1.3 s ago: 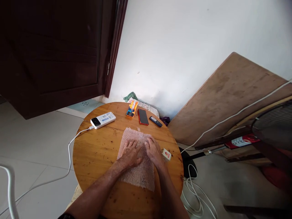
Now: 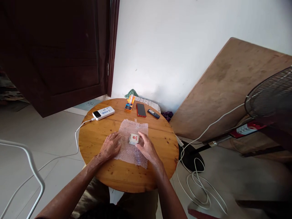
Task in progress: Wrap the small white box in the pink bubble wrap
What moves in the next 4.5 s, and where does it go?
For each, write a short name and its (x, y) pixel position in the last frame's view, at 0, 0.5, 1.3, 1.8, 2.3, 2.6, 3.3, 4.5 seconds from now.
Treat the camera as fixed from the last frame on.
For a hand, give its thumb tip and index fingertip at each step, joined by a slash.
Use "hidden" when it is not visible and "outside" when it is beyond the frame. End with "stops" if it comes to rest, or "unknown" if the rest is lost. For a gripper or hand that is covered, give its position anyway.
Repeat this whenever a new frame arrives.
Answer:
pink bubble wrap sheet: (132, 143) (132, 143) (132, 143) (135, 137) (135, 136) (135, 135) (135, 134) (132, 132)
left hand: (118, 144)/(122, 136) (118, 144)/(121, 137) (120, 158)/(124, 158) (126, 144)/(128, 146) (127, 145)/(128, 138) (132, 138)/(133, 136) (131, 137)/(132, 137) (119, 136)/(119, 133)
right hand: (138, 145)/(137, 132) (138, 145)/(136, 135) (142, 142)/(142, 135) (142, 150)/(141, 140) (141, 142)/(140, 145) (142, 139)/(141, 142) (141, 136)/(143, 142) (135, 142)/(132, 136)

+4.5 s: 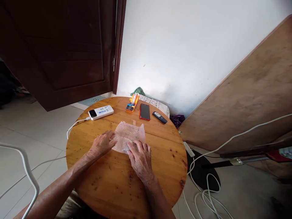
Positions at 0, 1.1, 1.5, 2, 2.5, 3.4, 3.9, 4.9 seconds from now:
pink bubble wrap sheet: (129, 138) (136, 141) (136, 142) (137, 143) (137, 143) (133, 141) (132, 139) (133, 141)
left hand: (113, 140)/(114, 137) (127, 149)/(131, 147) (128, 152)/(130, 152) (129, 151)/(132, 146) (130, 152)/(133, 147) (131, 152)/(137, 149) (128, 149)/(129, 147) (130, 148)/(134, 135)
right hand: (129, 151)/(127, 143) (131, 151)/(127, 143) (139, 149)/(140, 138) (146, 150)/(148, 147) (141, 149)/(150, 139) (136, 141)/(141, 135) (134, 151)/(135, 137) (144, 135)/(135, 129)

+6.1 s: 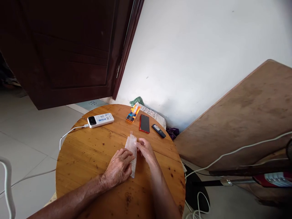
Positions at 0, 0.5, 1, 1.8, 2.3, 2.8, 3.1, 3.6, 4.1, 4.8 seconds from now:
small white box: (130, 158) (130, 158) (128, 160) (129, 170) (129, 171) (126, 169) (126, 168) (127, 166) stops
pink bubble wrap sheet: (130, 155) (131, 154) (131, 157) (129, 169) (130, 168) (127, 165) (127, 163) stops
left hand: (129, 164)/(136, 160) (128, 163)/(135, 158) (126, 161)/(127, 149) (122, 165)/(127, 162) unknown
right hand: (135, 142)/(136, 140) (133, 141)/(133, 141) (135, 154)/(135, 153) (131, 176)/(127, 173) (134, 173)/(128, 169) unknown

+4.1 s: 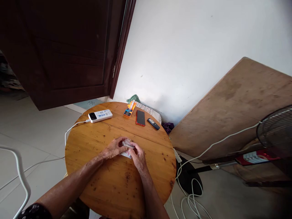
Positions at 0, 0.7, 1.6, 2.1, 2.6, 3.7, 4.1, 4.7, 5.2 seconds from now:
left hand: (127, 148)/(128, 141) (129, 150)/(128, 140) (127, 149)/(127, 136) (128, 151)/(129, 138) (128, 147)/(127, 136) (125, 144)/(125, 134) (125, 144)/(125, 135) (126, 144)/(126, 137) (124, 144)/(125, 139)
right hand: (130, 148)/(128, 144) (130, 138)/(130, 143) (132, 139)/(129, 141) (133, 138)/(131, 141) (130, 139)/(128, 142) (129, 143)/(124, 144) (128, 143)/(125, 143) (128, 144)/(124, 145) (126, 149)/(123, 148)

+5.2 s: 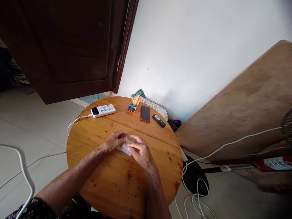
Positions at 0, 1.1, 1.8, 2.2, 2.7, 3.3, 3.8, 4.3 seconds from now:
left hand: (127, 141)/(128, 136) (119, 132)/(120, 129) (125, 138)/(125, 135) (122, 133)/(122, 132) (127, 140)/(125, 136) (123, 132)/(121, 131) (122, 132)/(120, 131) (124, 137)/(124, 136)
right hand: (129, 147)/(125, 145) (141, 136)/(139, 136) (132, 141)/(128, 143) (146, 136)/(142, 135) (128, 155)/(130, 134) (134, 148)/(136, 131) (132, 147)/(130, 140) (131, 144)/(130, 142)

